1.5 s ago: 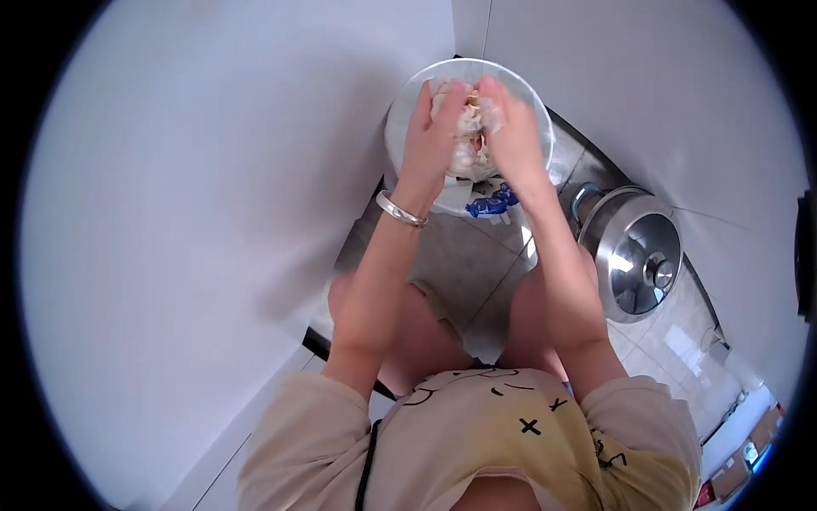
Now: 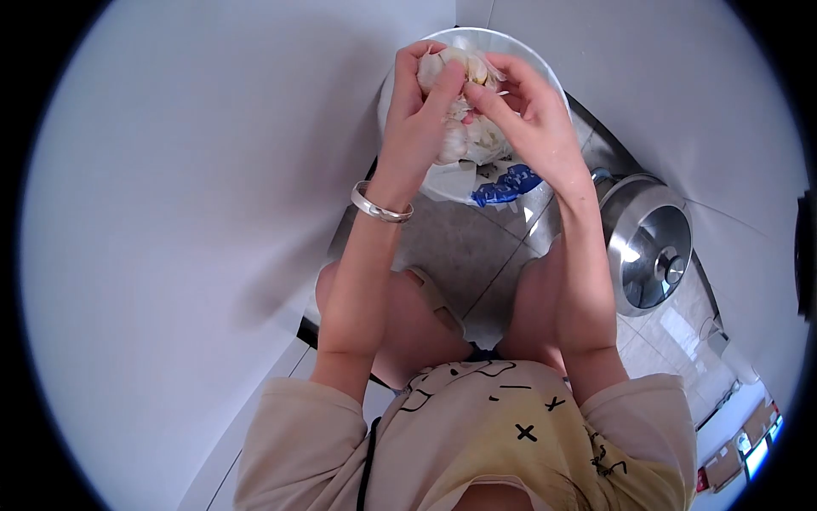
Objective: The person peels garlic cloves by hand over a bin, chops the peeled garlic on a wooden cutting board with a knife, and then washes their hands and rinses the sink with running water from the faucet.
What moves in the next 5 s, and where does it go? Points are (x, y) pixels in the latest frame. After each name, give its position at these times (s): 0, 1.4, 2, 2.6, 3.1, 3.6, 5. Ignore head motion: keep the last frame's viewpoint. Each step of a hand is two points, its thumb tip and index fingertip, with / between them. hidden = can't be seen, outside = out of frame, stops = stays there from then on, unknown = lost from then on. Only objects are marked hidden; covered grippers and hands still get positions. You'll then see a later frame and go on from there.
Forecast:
garlic bulb with browned cloves: (457, 70) (460, 82) (470, 85) (445, 83) stops
white garlic bulb: (451, 141) (447, 141) (439, 147) (419, 139) (422, 133) (426, 135) (439, 146)
left hand: (448, 63)/(446, 50) (454, 61)/(469, 76) (445, 59)/(473, 71) (410, 61)/(446, 57) (436, 58)/(452, 52) (449, 67)/(457, 64) (487, 110)/(461, 68)
right hand: (474, 91)/(472, 68) (466, 82)/(482, 65) (507, 53)/(482, 58) (504, 89)/(501, 86) (509, 77)/(508, 69) (484, 83)/(487, 61) (486, 79)/(486, 59)

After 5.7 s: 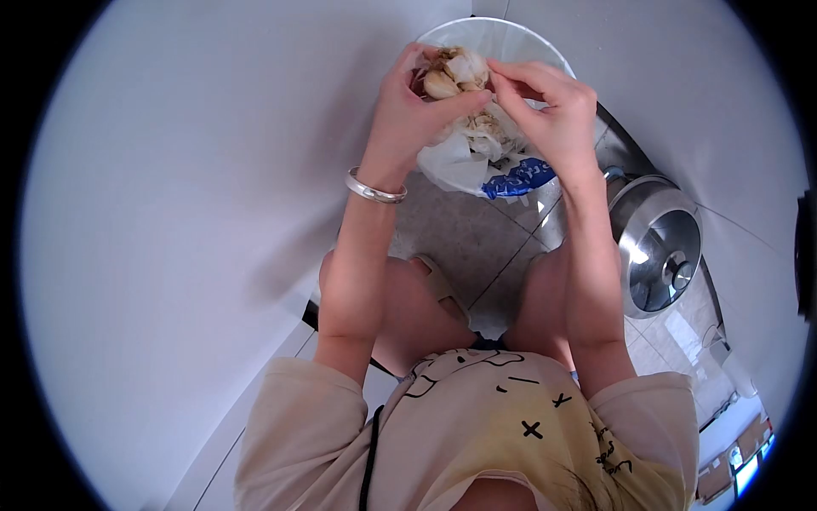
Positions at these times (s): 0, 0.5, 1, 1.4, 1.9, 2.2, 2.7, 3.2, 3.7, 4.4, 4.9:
garlic bulb with browned cloves: (453, 73) (453, 74) (470, 79) (462, 64) (461, 71) (465, 68) (465, 64) (465, 68) (467, 65) (476, 75) (473, 70)
white garlic bulb: hidden hidden (438, 139) (432, 123) (447, 130) (451, 127) (447, 119) (446, 124) (435, 118) (459, 132) (455, 130)
left hand: (487, 99)/(460, 62) (488, 100)/(454, 61) (484, 114)/(474, 62) (467, 81)/(458, 50) (482, 88)/(452, 63) (480, 83)/(455, 59) (471, 75)/(470, 62) (473, 85)/(469, 60) (445, 66)/(462, 70) (468, 54)/(494, 87) (463, 47)/(493, 78)
right hand: (495, 85)/(493, 64) (496, 81)/(495, 67) (519, 64)/(522, 57) (520, 93)/(516, 80) (496, 82)/(496, 78) (498, 80)/(502, 77) (502, 68)/(503, 56) (506, 75)/(506, 66) (507, 69)/(509, 53) (487, 71)/(494, 62) (508, 49)/(489, 54)

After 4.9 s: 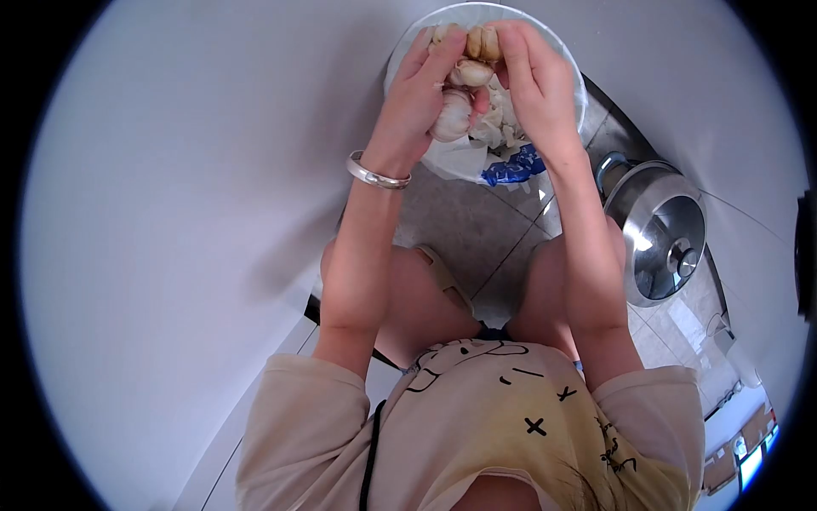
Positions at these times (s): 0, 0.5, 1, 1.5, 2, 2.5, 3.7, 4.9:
garlic bulb with browned cloves: (467, 52) (446, 51) (454, 61) (456, 61) (459, 61) (447, 58) (463, 44) (441, 56)
white garlic bulb: (451, 115) (433, 108) (440, 114) (453, 116) (455, 117) (445, 118) (436, 107) (454, 114)
left hand: (456, 29)/(488, 60) (430, 32)/(462, 32) (426, 25)/(456, 32) (413, 22)/(451, 30) (412, 21)/(466, 28) (412, 23)/(474, 35) (451, 41)/(465, 18) (469, 54)/(467, 38)
right hand: (502, 30)/(483, 36) (550, 21)/(522, 25) (501, 38)/(487, 46) (495, 37)/(478, 51) (510, 33)/(488, 48) (563, 29)/(543, 42) (534, 25)/(495, 15) (490, 52)/(476, 23)

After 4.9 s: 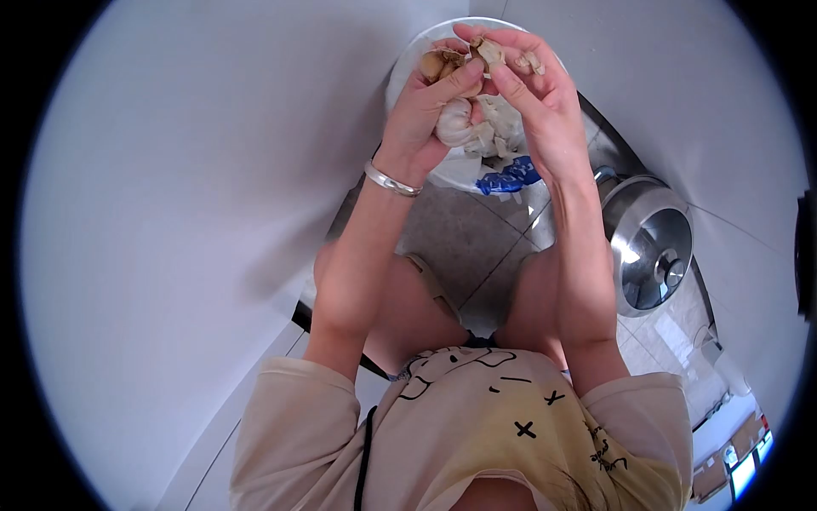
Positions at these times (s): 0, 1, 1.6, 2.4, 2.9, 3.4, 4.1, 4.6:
garlic bulb with browned cloves: (447, 66) (432, 65) (461, 70) (484, 62) (479, 69) (483, 69) (505, 63) (512, 62)
white garlic bulb: (456, 121) (440, 119) (433, 127) (430, 129) (433, 133) (445, 134) (446, 138) (447, 140)
left hand: (474, 65)/(472, 50) (476, 73)/(461, 49) (453, 61)/(478, 63) (470, 67)/(468, 51) (473, 69)/(469, 61) (472, 62)/(485, 64) (454, 50)/(493, 56) (464, 55)/(499, 56)
right hand: (495, 64)/(483, 37) (497, 71)/(490, 56) (505, 64)/(502, 40) (506, 64)/(498, 48) (499, 65)/(495, 59) (501, 65)/(489, 58) (543, 52)/(512, 39) (548, 53)/(514, 41)

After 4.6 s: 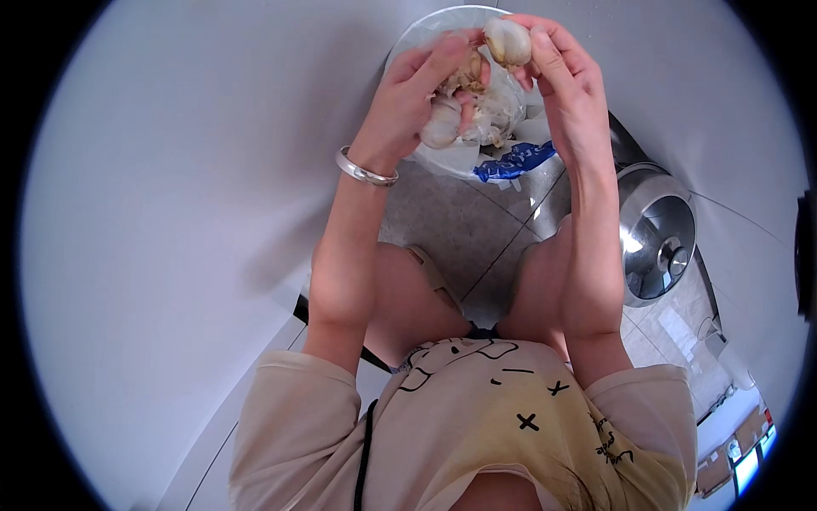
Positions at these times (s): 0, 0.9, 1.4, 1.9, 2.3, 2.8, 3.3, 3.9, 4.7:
white garlic bulb: (440, 124) (475, 45) (459, 57) (466, 53) (459, 48) (458, 58) (454, 59) (453, 52) (454, 50)
left hand: (453, 38)/(490, 40) (429, 26)/(463, 30) (465, 54)/(452, 45) (478, 56)/(458, 42) (444, 37)/(451, 40) (452, 36)/(465, 42) (473, 76)/(461, 33) (472, 67)/(462, 40) (453, 45)/(459, 42)
right hand: (538, 34)/(505, 24) (489, 65)/(486, 27) (486, 75)/(484, 57) (490, 64)/(490, 57) (520, 54)/(518, 49) (487, 65)/(483, 48) (486, 79)/(479, 58) (488, 68)/(480, 48) (487, 60)/(484, 46)

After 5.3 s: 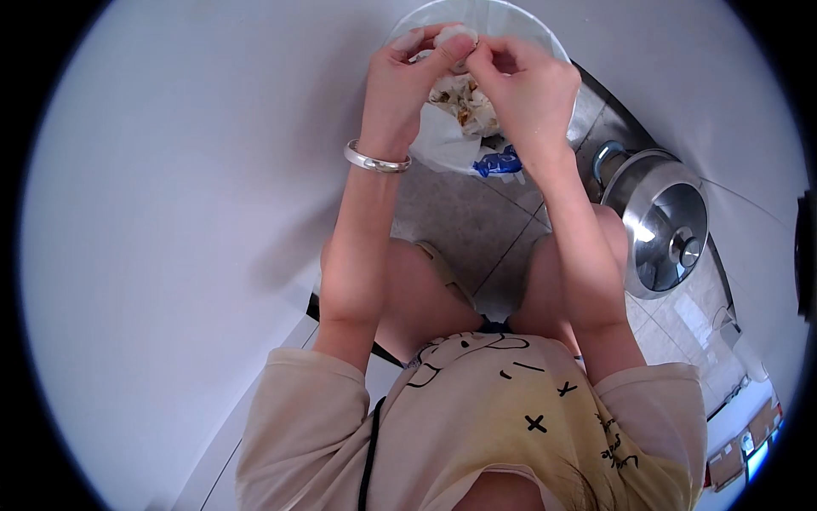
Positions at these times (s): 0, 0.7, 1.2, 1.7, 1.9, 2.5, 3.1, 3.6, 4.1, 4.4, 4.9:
white garlic bulb: (454, 43) (436, 56) (438, 65) (446, 64) (442, 61) (446, 50) (451, 64) (452, 63) (457, 58) (457, 44) (436, 37)
left hand: (461, 40)/(459, 31) (414, 17)/(452, 28) (430, 34)/(452, 49) (433, 21)/(445, 44) (415, 17)/(446, 39) (418, 18)/(444, 42) (423, 23)/(451, 66) (434, 20)/(473, 49) (438, 22)/(460, 43) (438, 20)/(456, 30) (402, 19)/(441, 19)
right hand: (480, 50)/(487, 52) (478, 53)/(471, 43) (466, 67)/(462, 56) (473, 57)/(474, 50) (481, 48)/(486, 40) (451, 44)/(446, 39) (458, 47)/(471, 59) (473, 52)/(469, 42) (479, 64)/(475, 48) (475, 49)/(477, 42) (470, 40)/(468, 26)

